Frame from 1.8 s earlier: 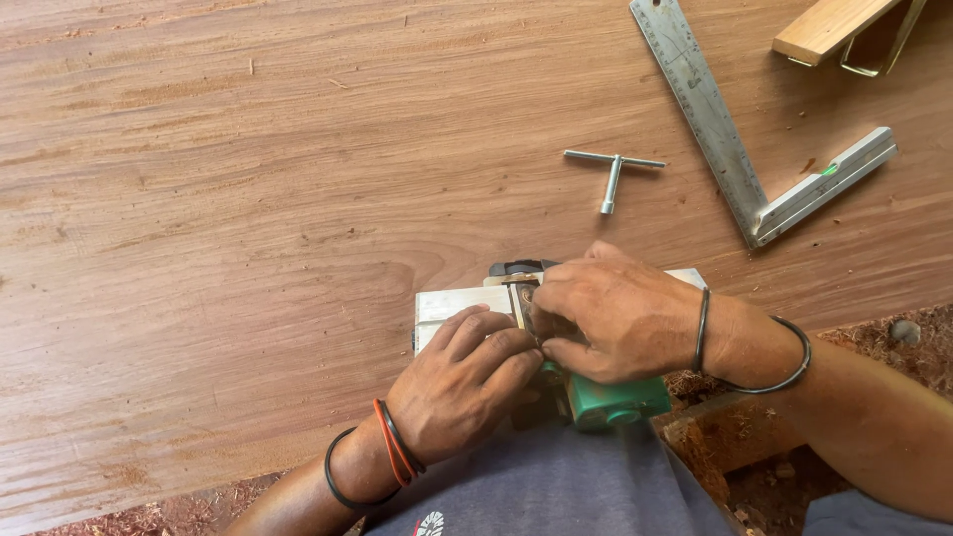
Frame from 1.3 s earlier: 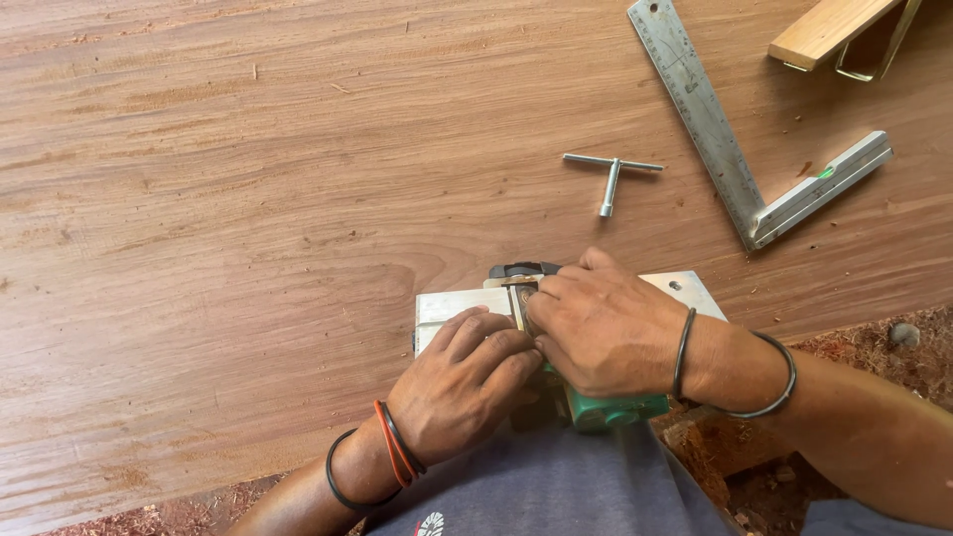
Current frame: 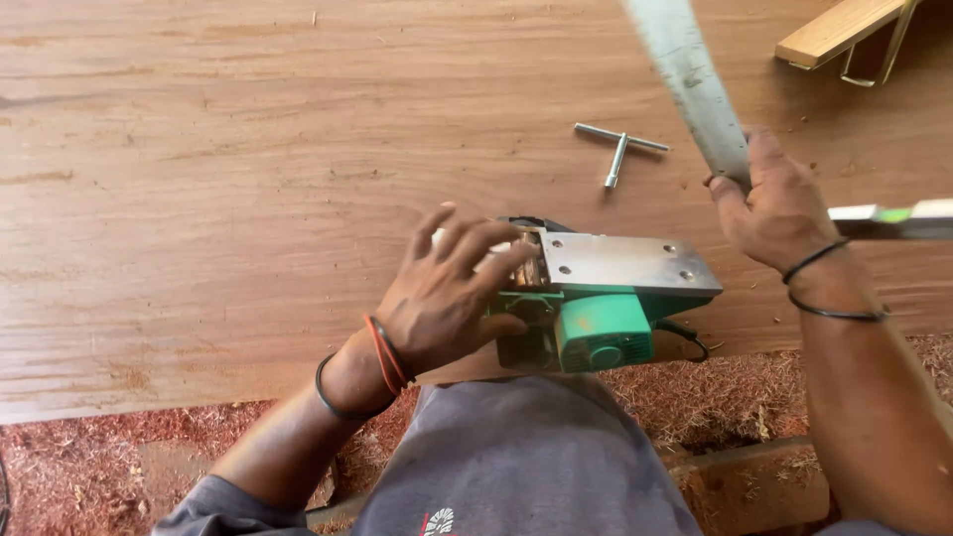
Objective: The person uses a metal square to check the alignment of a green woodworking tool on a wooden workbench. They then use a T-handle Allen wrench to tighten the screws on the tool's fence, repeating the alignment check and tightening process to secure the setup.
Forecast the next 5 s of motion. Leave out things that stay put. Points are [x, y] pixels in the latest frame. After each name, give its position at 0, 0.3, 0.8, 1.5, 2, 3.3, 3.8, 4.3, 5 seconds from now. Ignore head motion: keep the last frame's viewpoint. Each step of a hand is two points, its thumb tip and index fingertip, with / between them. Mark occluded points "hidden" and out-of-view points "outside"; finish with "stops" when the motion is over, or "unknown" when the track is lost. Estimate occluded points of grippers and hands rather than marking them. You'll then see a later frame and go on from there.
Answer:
metal try square with spirit level: [718, 131] [610, 180] [591, 191] [582, 196] [582, 196] [563, 194] stops
green electric planer: [573, 290] [569, 279] [569, 265] stops
left hand: [522, 321]/[530, 245] [516, 315]/[515, 265] [528, 303]/[524, 252] [531, 304]/[527, 253] stops
right hand: [718, 180]/[728, 153] [638, 213]/[626, 162] [630, 208]/[609, 170] [626, 209]/[600, 164] [626, 213]/[594, 165] [606, 214]/[571, 171] stops

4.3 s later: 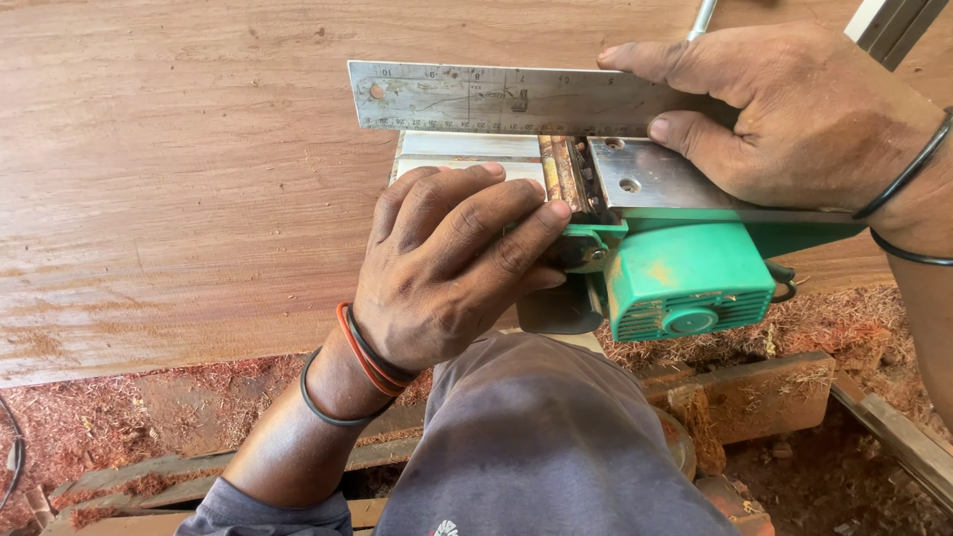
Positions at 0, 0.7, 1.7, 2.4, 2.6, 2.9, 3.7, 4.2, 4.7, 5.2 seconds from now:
right hand: [662, 130]/[615, 61] [657, 134]/[614, 62] [652, 128]/[604, 56] [650, 127]/[609, 55] [651, 128]/[608, 56] [657, 129]/[612, 59] [642, 127]/[654, 107] [650, 127]/[628, 73] [653, 125]/[633, 73] [658, 115]/[651, 92]

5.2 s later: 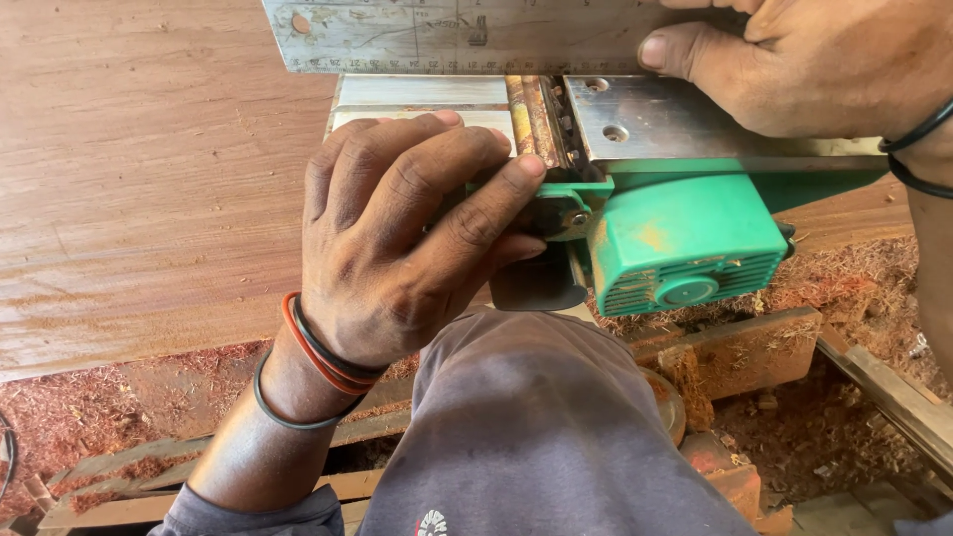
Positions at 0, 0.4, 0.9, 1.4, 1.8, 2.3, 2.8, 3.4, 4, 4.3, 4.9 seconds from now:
left hand: [547, 246]/[535, 161] [545, 244]/[533, 160] [539, 248]/[530, 167] stops
right hand: [653, 51]/[644, 25] [646, 50]/[619, 9] [645, 54]/[603, 2] [655, 58]/outside [644, 62]/outside stops

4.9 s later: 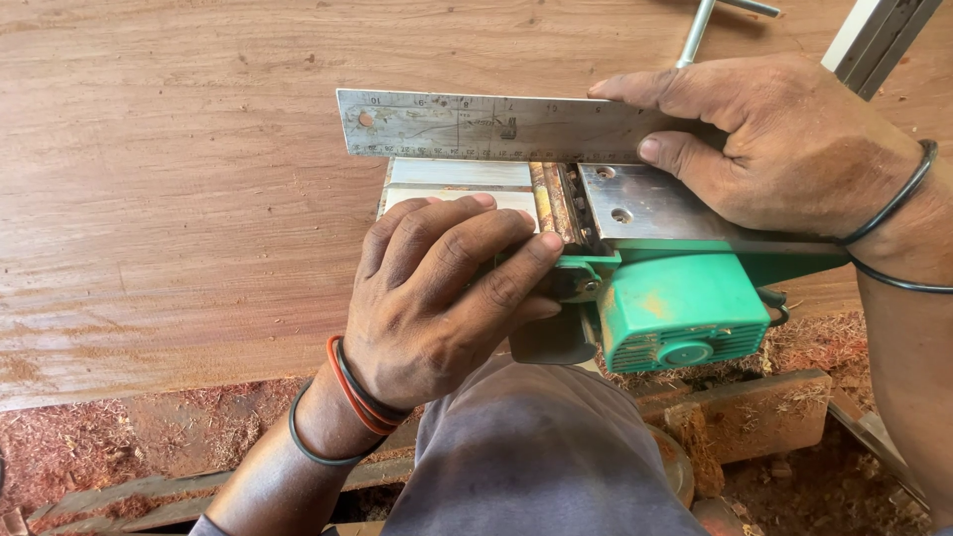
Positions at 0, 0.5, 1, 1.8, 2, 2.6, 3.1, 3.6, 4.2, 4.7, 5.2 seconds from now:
metal try square with spirit level: [587, 131] [587, 133] [587, 128] [590, 130] [590, 128] [592, 127] [591, 126] [592, 125] [592, 125] [589, 126] [604, 156]
right hand: [649, 149]/[607, 93] [650, 150]/[609, 97] [652, 150]/[618, 98] [646, 150]/[619, 93] [650, 149]/[625, 92] [652, 150]/[626, 98] [649, 147]/[623, 98] [649, 145]/[625, 96] [651, 146]/[621, 95] [644, 150]/[610, 89] [678, 194]/[642, 121]

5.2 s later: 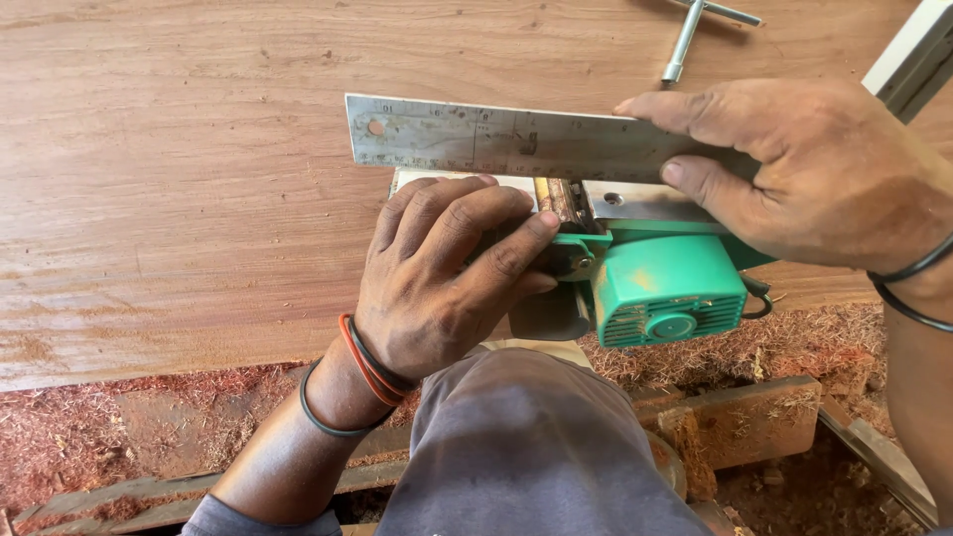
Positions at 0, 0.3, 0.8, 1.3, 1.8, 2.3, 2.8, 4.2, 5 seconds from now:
right hand: [672, 183]/[639, 115] [673, 180]/[641, 109] [671, 184]/[632, 116] [667, 185]/[630, 117] [664, 185]/[632, 119] [663, 187]/[628, 118] [664, 184]/[628, 118] [661, 190]/[620, 128] [664, 195]/[631, 128]

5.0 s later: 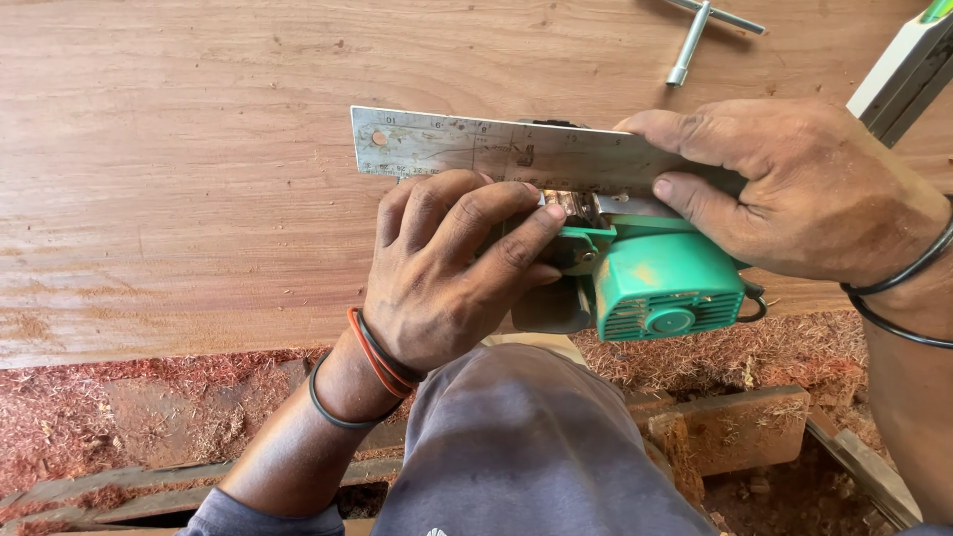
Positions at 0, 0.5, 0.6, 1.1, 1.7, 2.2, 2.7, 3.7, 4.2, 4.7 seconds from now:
metal try square with spirit level: [608, 161] [601, 157] [600, 156] [600, 157] [608, 160] outside outside outside stops
steel T-handle wrench: [698, 25] [698, 25] [698, 25] [698, 25] [698, 25] [698, 25] [698, 25] [698, 25] [698, 25] [687, 47]
green electric planer: [615, 228] [616, 223] [616, 222] [608, 225] [599, 232] [610, 232] [612, 260] [592, 253] stops
left hand: [559, 272]/[561, 206] [561, 270]/[561, 203] [559, 268]/[559, 201] [557, 272]/[554, 202] [548, 273]/[552, 205] [543, 283]/[547, 215] [530, 318]/[543, 253] [522, 306]/[501, 276] [520, 322]/[501, 280] [521, 299]/[549, 257]
right hand: [666, 194]/[635, 128] [667, 188]/[628, 121] [667, 185]/[634, 117] [661, 186]/[630, 121] [657, 191]/[629, 128] [724, 49]/outside outside [567, 191]/[576, 179] [641, 74]/[660, 53] [667, 59]/[693, 43]

